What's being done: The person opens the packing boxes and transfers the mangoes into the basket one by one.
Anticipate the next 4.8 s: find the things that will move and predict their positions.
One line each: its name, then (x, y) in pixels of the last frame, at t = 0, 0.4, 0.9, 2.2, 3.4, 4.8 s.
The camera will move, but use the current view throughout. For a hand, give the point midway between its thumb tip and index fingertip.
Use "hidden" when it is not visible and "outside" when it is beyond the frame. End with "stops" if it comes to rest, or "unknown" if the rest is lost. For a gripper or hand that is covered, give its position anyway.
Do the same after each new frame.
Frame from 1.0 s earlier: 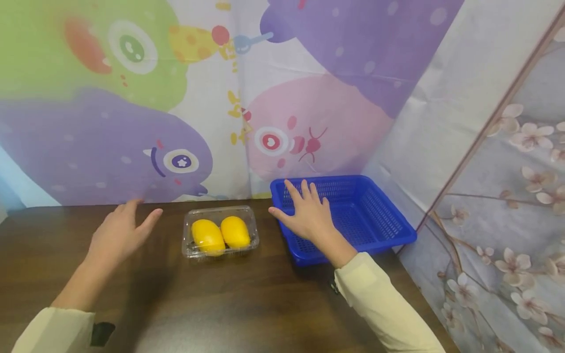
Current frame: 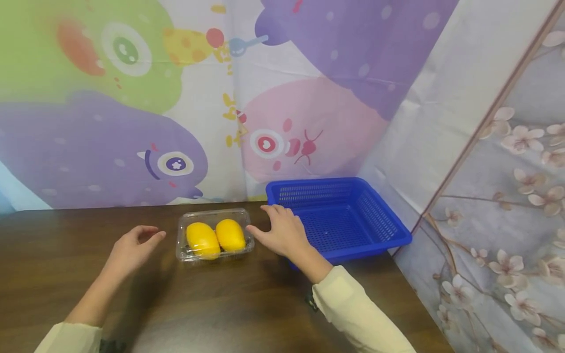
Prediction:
left hand: (165, 228) (169, 232) (175, 237) (182, 244) stops
right hand: (254, 214) (247, 219) (234, 227) (199, 245) stops

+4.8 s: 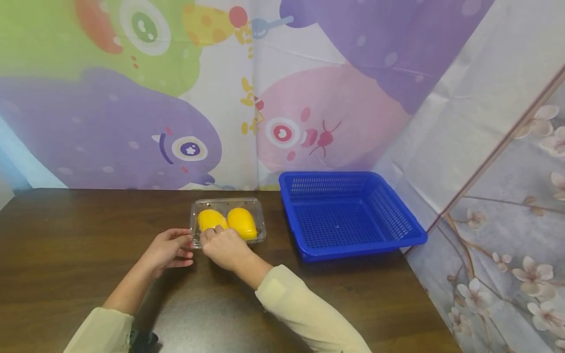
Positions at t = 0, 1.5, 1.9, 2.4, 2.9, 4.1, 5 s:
left hand: (194, 232) (191, 231) (190, 231) (189, 232) (188, 232) (186, 232) (190, 190)
right hand: (208, 233) (246, 234) (244, 235) (244, 234) (245, 233) (248, 224) (259, 183)

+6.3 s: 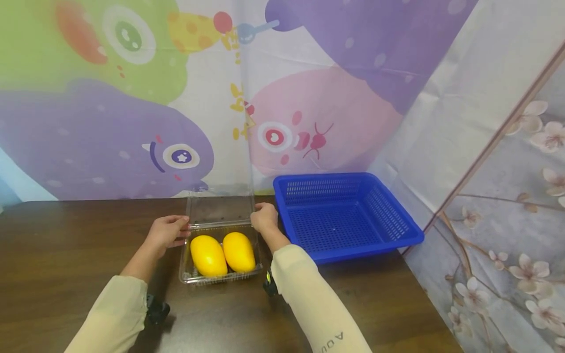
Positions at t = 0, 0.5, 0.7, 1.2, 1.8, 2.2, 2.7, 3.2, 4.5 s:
smaller yellow mango: (238, 252) (238, 252) (238, 252) (238, 252) (236, 258) (232, 257) (231, 254) (229, 251) (250, 223)
left hand: (190, 217) (190, 223) (189, 228) (190, 240) stops
right hand: (255, 207) (252, 212) (247, 211) (234, 232) (230, 239) (232, 244) (230, 245) (229, 242) (250, 216)

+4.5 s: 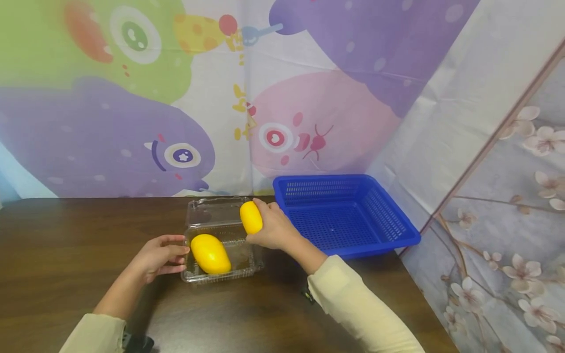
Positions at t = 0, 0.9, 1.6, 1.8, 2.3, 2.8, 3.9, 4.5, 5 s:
smaller yellow mango: (253, 221) (289, 205) (321, 207) (328, 209) (335, 221) (342, 225) stops
larger yellow mango: (210, 254) (210, 254) (210, 254) (210, 254) (210, 254) (210, 254) (210, 254) (206, 252) (218, 239)
right hand: (250, 216) (285, 201) (314, 202) (320, 205) (329, 217) (318, 201) (221, 231) (205, 247) (216, 233)

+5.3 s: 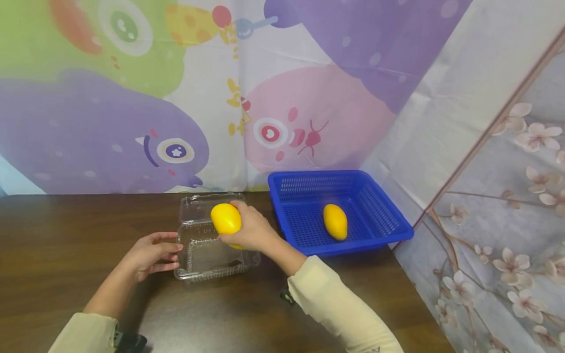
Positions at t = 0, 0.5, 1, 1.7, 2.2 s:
larger yellow mango: (229, 223) (268, 202) (303, 199) (307, 215) (307, 220)
right hand: (226, 217) (263, 196) (296, 194) (301, 209) (301, 214)

